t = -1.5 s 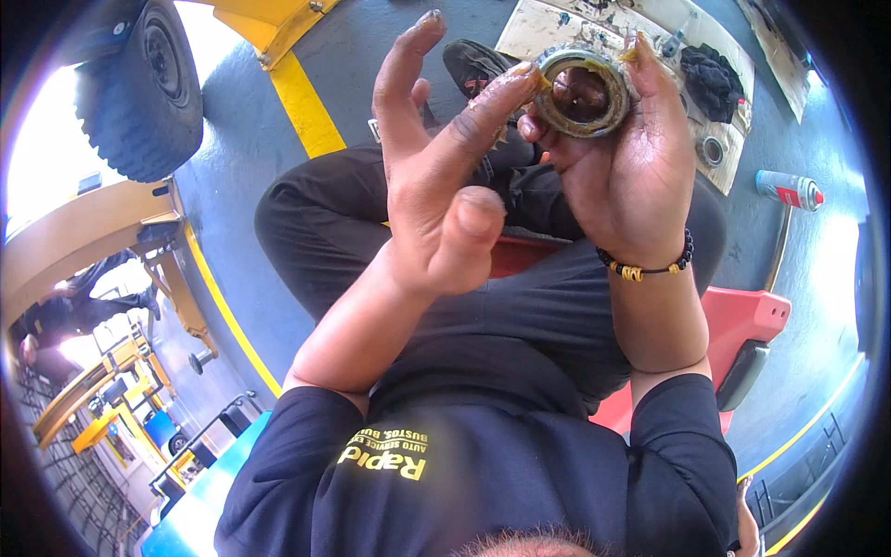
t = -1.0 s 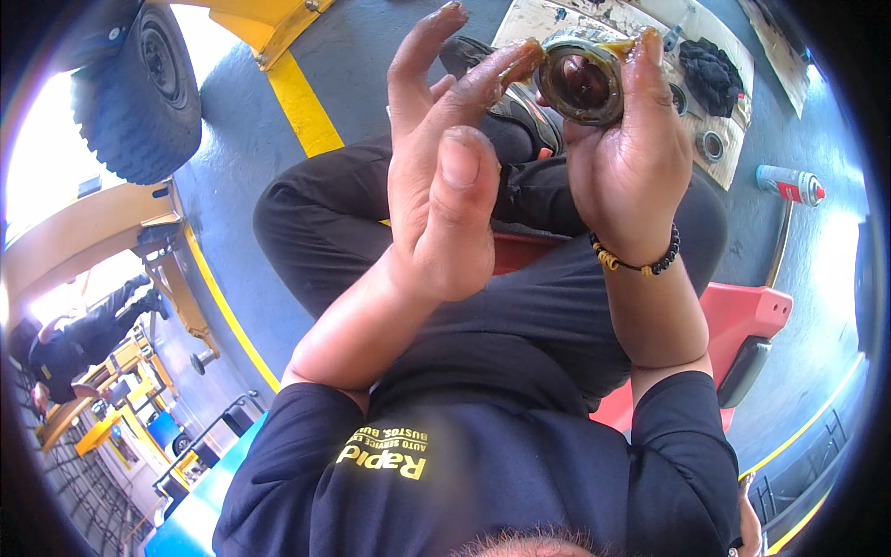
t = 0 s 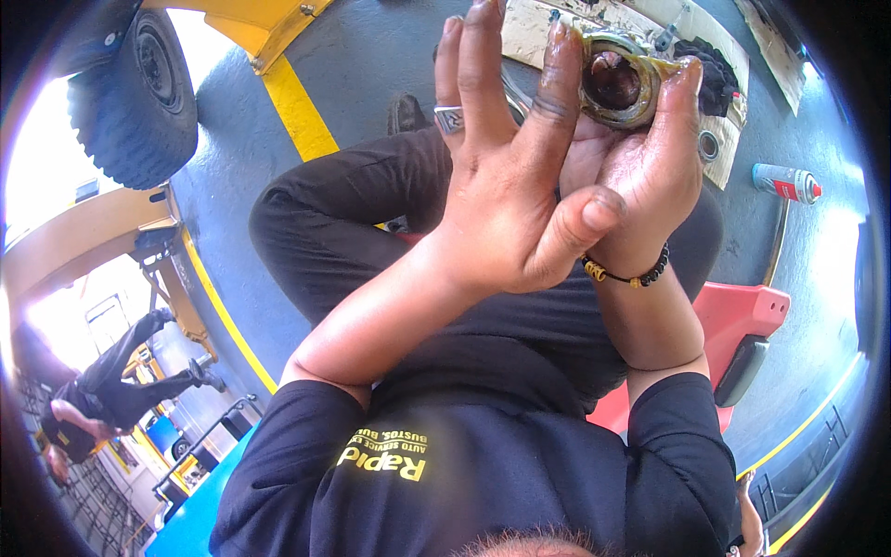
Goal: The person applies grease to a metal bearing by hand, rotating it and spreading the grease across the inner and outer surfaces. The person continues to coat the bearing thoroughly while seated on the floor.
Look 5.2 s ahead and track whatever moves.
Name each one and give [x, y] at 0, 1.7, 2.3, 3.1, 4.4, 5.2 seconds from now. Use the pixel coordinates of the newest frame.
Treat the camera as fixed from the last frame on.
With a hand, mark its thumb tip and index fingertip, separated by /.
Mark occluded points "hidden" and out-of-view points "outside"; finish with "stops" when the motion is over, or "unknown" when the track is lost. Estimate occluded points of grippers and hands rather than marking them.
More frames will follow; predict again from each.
metal tapered roller bearing: [617, 81] [422, 68] [413, 89] [332, 96] [330, 147] [445, 36]
left hand: [576, 229]/[570, 80] [219, 144]/[241, 8] [200, 149]/[192, 79] [228, 125]/[250, 31] [226, 150]/[222, 79] [295, 110]/[278, 55]
right hand: [697, 85]/[638, 40] [377, 79]/[409, 57] [423, 55]/[406, 57] [286, 36]/[318, 59] [275, 98]/[330, 103] outside

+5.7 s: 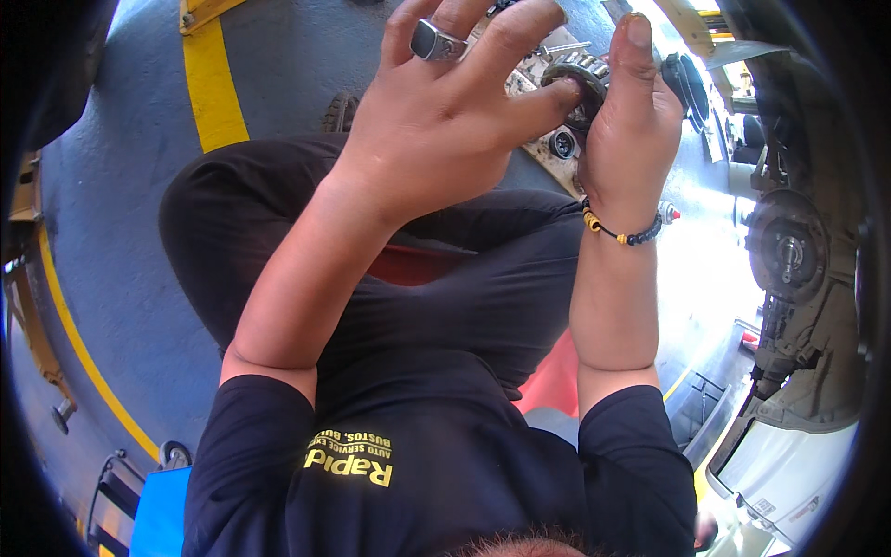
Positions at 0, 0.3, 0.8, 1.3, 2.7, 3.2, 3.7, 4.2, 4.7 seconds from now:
metal tapered roller bearing: [575, 93] [578, 99] [597, 91] [588, 83] [635, 120] [595, 123] [578, 129] [603, 108] [571, 143]
left hand: [511, 89]/[545, 82] [533, 120]/[562, 110] [398, 31]/[511, 40] [411, 34]/[509, 17] [429, 69]/[505, 23] [480, 124]/[563, 53] [467, 127]/[555, 39] [482, 134]/[574, 57] [501, 210]/[585, 54]
right hand: outside [614, 28]/[600, 12] [665, 62]/[632, 48] [669, 56]/[626, 45] [699, 94]/[660, 85] [633, 111]/[642, 114] [589, 118]/[612, 117] [623, 101]/[642, 110] [620, 120]/[630, 120]

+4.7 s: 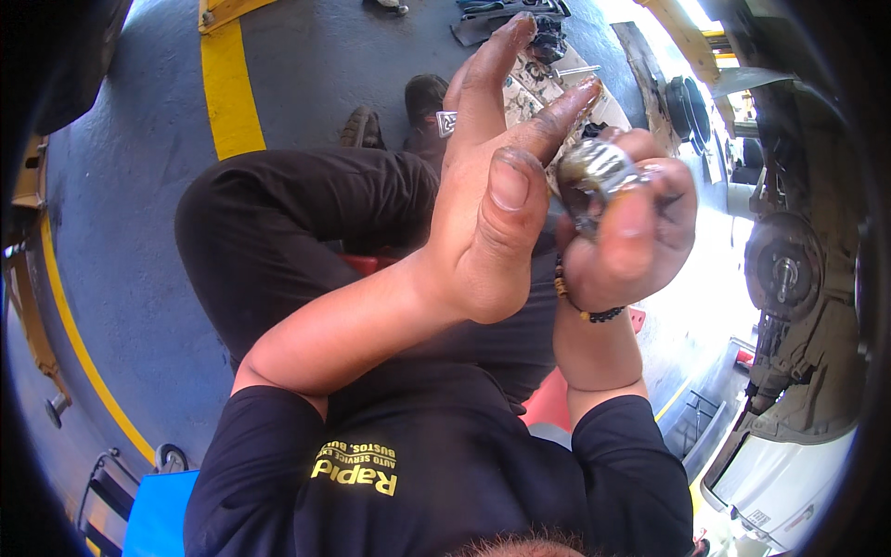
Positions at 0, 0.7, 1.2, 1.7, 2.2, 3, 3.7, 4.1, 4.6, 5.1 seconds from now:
metal tapered roller bearing: [597, 181] [643, 180] [627, 195] [668, 158] [608, 214] [629, 224] [618, 194] [607, 181] [504, 197] [548, 142]
left hand: [557, 253]/[621, 106] [569, 297]/[620, 118] [617, 320]/[614, 120] [608, 317]/[601, 133] [582, 302]/[598, 145] [464, 213]/[605, 168] [364, 52]/[556, 172] [363, 52]/[522, 40] [268, 122]/[398, 28] [294, 83]/[422, 8]
right hand: [643, 164]/[649, 162] [656, 180]/[673, 179] [668, 183]/[681, 175] [682, 165]/[697, 162] [666, 215]/[647, 187] [697, 217]/[663, 196] [664, 201]/[654, 163] [672, 171]/[631, 141] [525, 191]/[537, 188] [617, 111]/[560, 92]

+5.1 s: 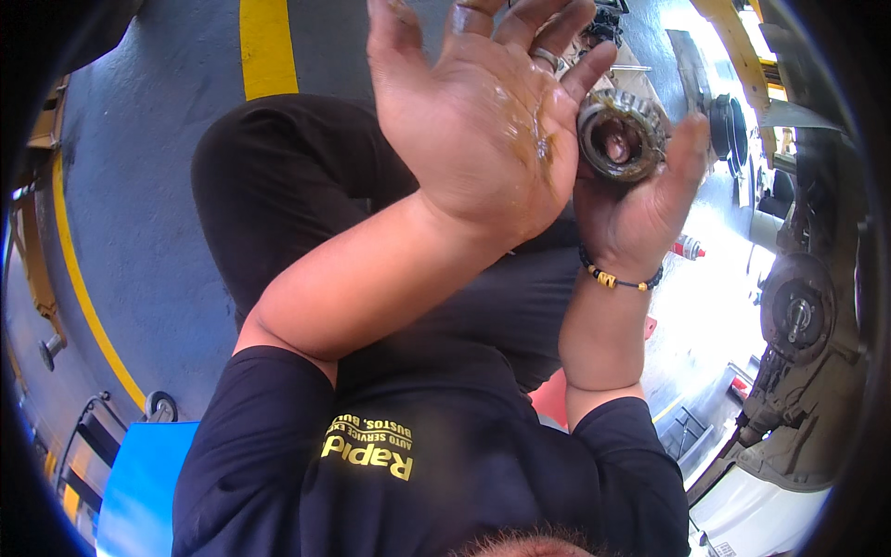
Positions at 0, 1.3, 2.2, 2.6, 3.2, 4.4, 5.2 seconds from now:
metal tapered roller bearing: [621, 136] [588, 180] [621, 181] [639, 155] [629, 134] [620, 135] [603, 139]
left hand: [364, 14]/outside [364, 18]/outside [389, 16]/outside [384, 11]/outside [361, 15]/outside [376, 8]/outside [347, 38]/outside
right hand: [696, 124]/[641, 89] [634, 155]/[598, 150] [631, 146]/[630, 132] [640, 135]/[638, 126] [689, 117]/[648, 92] [682, 133]/[629, 100] [626, 123]/[622, 117]

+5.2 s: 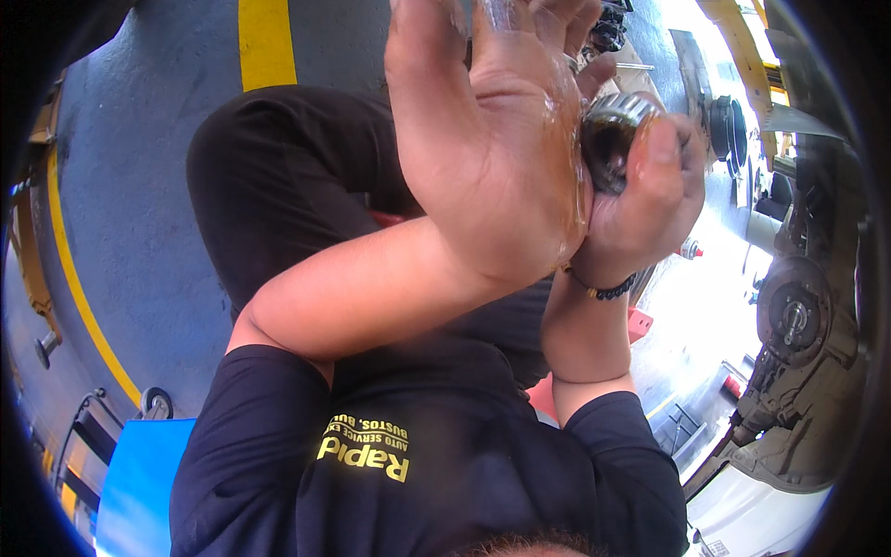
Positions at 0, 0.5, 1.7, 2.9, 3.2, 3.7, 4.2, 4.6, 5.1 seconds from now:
metal tapered roller bearing: [617, 139] [608, 139] [632, 164] [625, 141] [650, 138] [617, 204] [603, 176] [599, 138] [605, 151]
left hand: [360, 24]/outside [361, 9]/outside outside outside outside outside outside outside outside
right hand: [641, 125]/[635, 118] [635, 147]/[629, 112] [659, 134]/[642, 105] [664, 184]/[639, 120] [699, 177]/[671, 110] [674, 189]/[640, 154] [642, 147]/[625, 117] [636, 100]/[631, 90] [666, 159]/[612, 112]

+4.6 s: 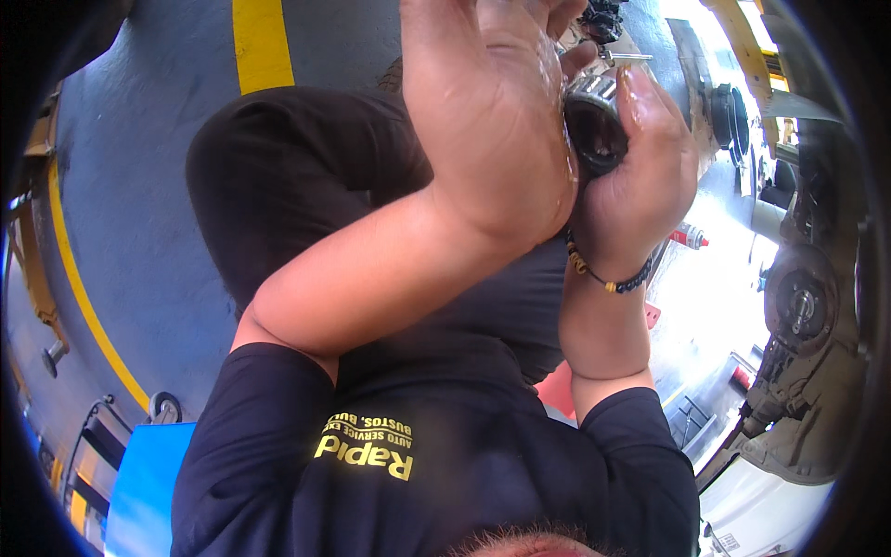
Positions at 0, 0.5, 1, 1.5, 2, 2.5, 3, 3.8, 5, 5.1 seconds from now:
metal tapered roller bearing: [594, 125] [601, 139] [629, 136] [631, 141] [621, 182] [609, 177] [623, 149] [618, 149] [650, 159] [665, 160]
right hand: [630, 85]/[625, 75] [664, 144]/[607, 98] [674, 187]/[646, 105] [669, 133]/[649, 121] [677, 154]/[635, 142] [654, 156]/[615, 137] [640, 125]/[623, 134] [601, 140]/[632, 168] [719, 160]/[694, 126] [735, 169]/[708, 133]

